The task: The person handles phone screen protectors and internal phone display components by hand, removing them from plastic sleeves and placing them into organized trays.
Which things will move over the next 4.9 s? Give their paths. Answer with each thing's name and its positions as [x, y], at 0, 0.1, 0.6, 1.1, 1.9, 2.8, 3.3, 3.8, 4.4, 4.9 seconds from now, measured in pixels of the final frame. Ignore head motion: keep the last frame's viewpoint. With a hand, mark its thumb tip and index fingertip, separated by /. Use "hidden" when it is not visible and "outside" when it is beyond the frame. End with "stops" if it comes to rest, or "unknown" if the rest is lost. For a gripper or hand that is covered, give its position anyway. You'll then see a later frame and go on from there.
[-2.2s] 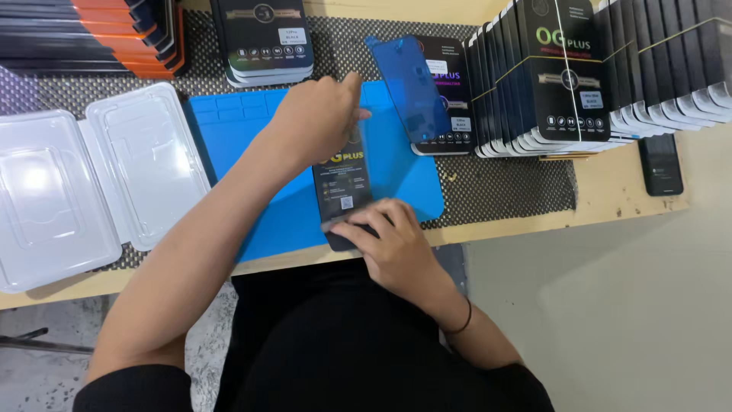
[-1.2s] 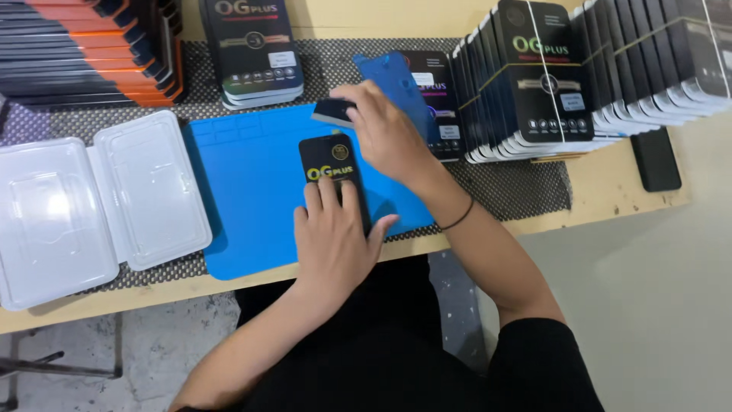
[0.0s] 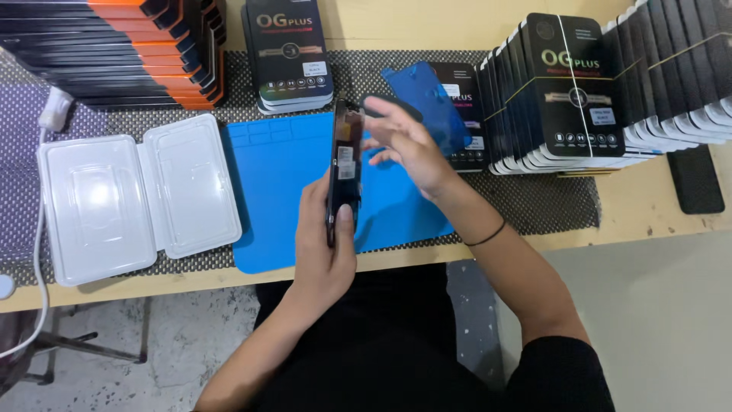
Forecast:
black OG Plus phone screen: [345, 172] [346, 172] [371, 161] [396, 152] [345, 190] [334, 193] [340, 199] [337, 199] stops
OG Plus hinged box, white inside: [146, 199] [146, 199] [150, 201] [284, 211] [277, 210] [286, 207] [296, 205] [295, 203] stops
left hand: [338, 207]/[331, 159] [338, 210]/[332, 164] [242, 227]/[226, 227] [367, 237]/[352, 227] [320, 220]/[304, 194] [212, 215]/[199, 211] [217, 219]/[209, 199] [214, 217]/[209, 197] [222, 216]/[217, 197] [255, 229]/[232, 188]
right hand: [373, 130]/[367, 102] [371, 134]/[354, 125] [386, 111]/[374, 109] [403, 108]/[385, 107] [387, 122]/[368, 99] [357, 176]/[359, 116] [357, 182]/[348, 134] [356, 183]/[349, 129] [352, 189]/[342, 144] [347, 215]/[340, 158]

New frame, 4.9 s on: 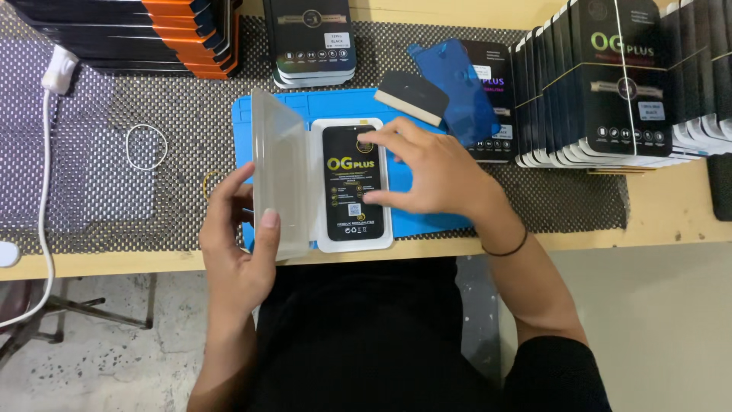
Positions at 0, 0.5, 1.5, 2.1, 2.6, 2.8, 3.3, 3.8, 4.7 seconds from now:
OG Plus hinged box, white inside: [313, 183] [317, 180] [353, 183] [356, 183] [352, 179] [351, 178] [354, 182] [355, 176] [347, 183]
left hand: [270, 213]/[247, 167] [271, 212]/[255, 169] [368, 224]/[362, 203] [414, 283]/[363, 205] [401, 233]/[374, 200] [399, 230]/[378, 195] [399, 232]/[377, 190] [400, 241]/[377, 193] [391, 236]/[375, 197]
right hand: [366, 203]/[363, 141] [374, 224]/[354, 141] [377, 150]/[374, 111] [424, 119]/[428, 109] [389, 167]/[394, 160] [389, 164]/[400, 162] [395, 161]/[412, 173] [396, 156]/[390, 139] [388, 159]/[394, 162]

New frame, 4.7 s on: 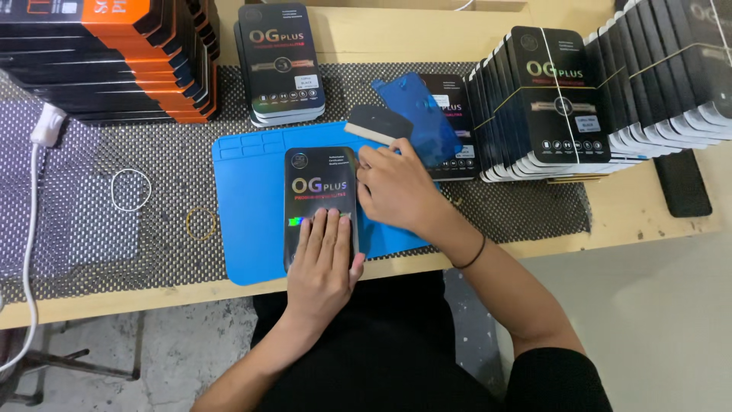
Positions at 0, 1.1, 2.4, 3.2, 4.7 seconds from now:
OG Plus hinged box, white inside: [321, 208] [316, 204] [279, 206] [279, 208] [327, 208]
blue translucent film: [420, 116] [420, 116] [320, 181] [318, 210] hidden
left hand: [365, 255]/[348, 219] [319, 243]/[302, 206] [205, 255]/[212, 226] [210, 257]/[211, 228] [349, 279]/[316, 214]
right hand: [359, 183]/[365, 186] [361, 171]/[365, 177] [345, 183]/[335, 170] [324, 224]/[323, 191] [336, 193]/[334, 160]

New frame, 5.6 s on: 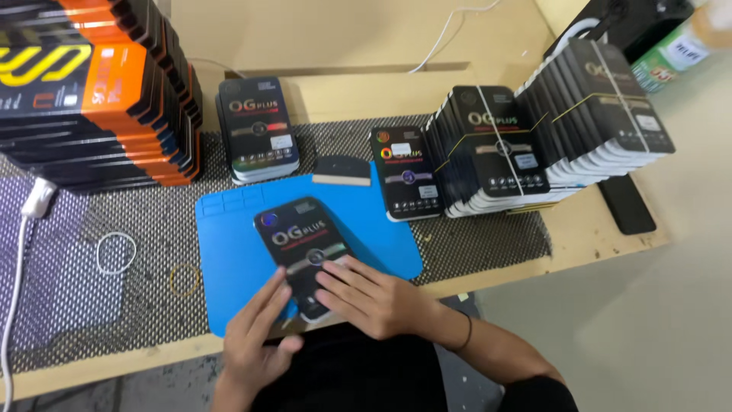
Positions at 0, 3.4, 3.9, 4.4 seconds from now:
OG Plus hinged box, white inside: [308, 257] [403, 168] stops
left hand: [296, 339]/[288, 288] [446, 349]/[468, 327] [446, 362]/[467, 342] [431, 401]/[459, 377]

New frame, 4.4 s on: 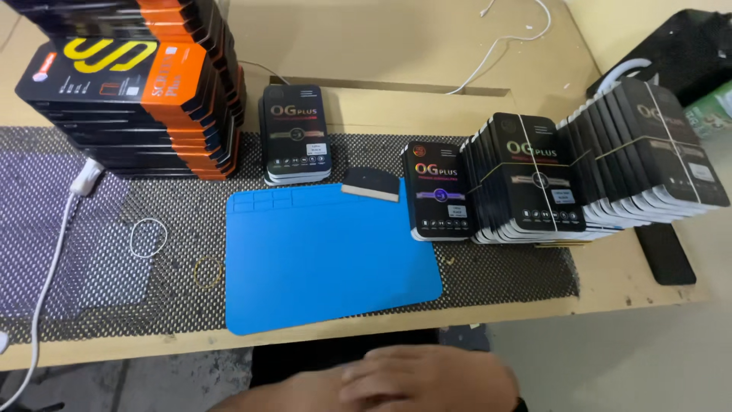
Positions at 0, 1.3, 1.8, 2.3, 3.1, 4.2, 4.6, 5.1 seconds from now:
OG Plus hinged box, white inside: [295, 129] [314, 277] [312, 281] [313, 283] [311, 279] stops
left hand: outside [356, 333]/[340, 299] [354, 338]/[332, 308] [349, 340]/[334, 311] [352, 315]/[307, 280] [346, 314]/[316, 283] [342, 314]/[317, 285] [331, 313]/[313, 283]
right hand: outside/[369, 404] [328, 229]/[323, 219] [346, 262]/[319, 192] [345, 255]/[320, 187] [340, 252]/[327, 220] [341, 236]/[334, 217] [338, 234]/[338, 221] [339, 224]/[341, 218]

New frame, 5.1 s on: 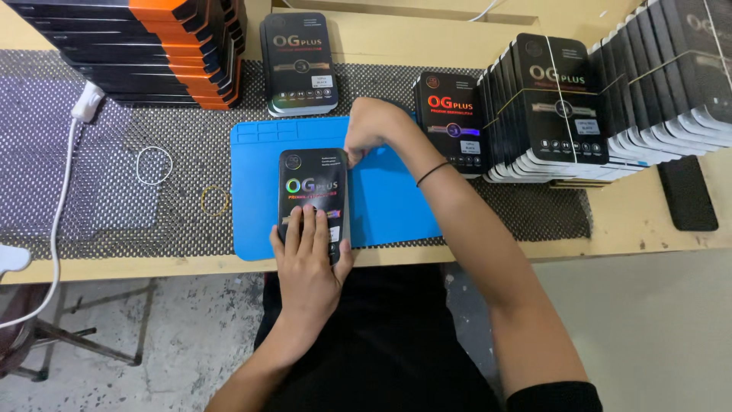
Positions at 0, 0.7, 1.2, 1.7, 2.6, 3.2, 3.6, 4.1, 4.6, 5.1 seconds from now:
OG Plus hinged box, white inside: [313, 207] [280, 211] [278, 212] [279, 204] stops
blue translucent film: hidden [316, 208] [314, 204] [383, 142] [363, 128] stops
left hand: [336, 242]/[319, 212] [203, 249]/[200, 239] [325, 260]/[280, 226] [353, 256]/[282, 202] [351, 252]/[280, 199] [351, 256]/[284, 193] [355, 262]/[286, 194] [355, 200]/[300, 155] [352, 195]/[309, 139] [345, 197]/[325, 146]
right hand: [347, 159]/[349, 153] [347, 166]/[344, 156] [321, 178]/[322, 151] [387, 102]/[376, 85] [299, 153]/[315, 152] [297, 148]/[319, 153] [308, 149]/[323, 153] [357, 173]/[347, 143] [352, 167]/[349, 153] [349, 166]/[359, 163]

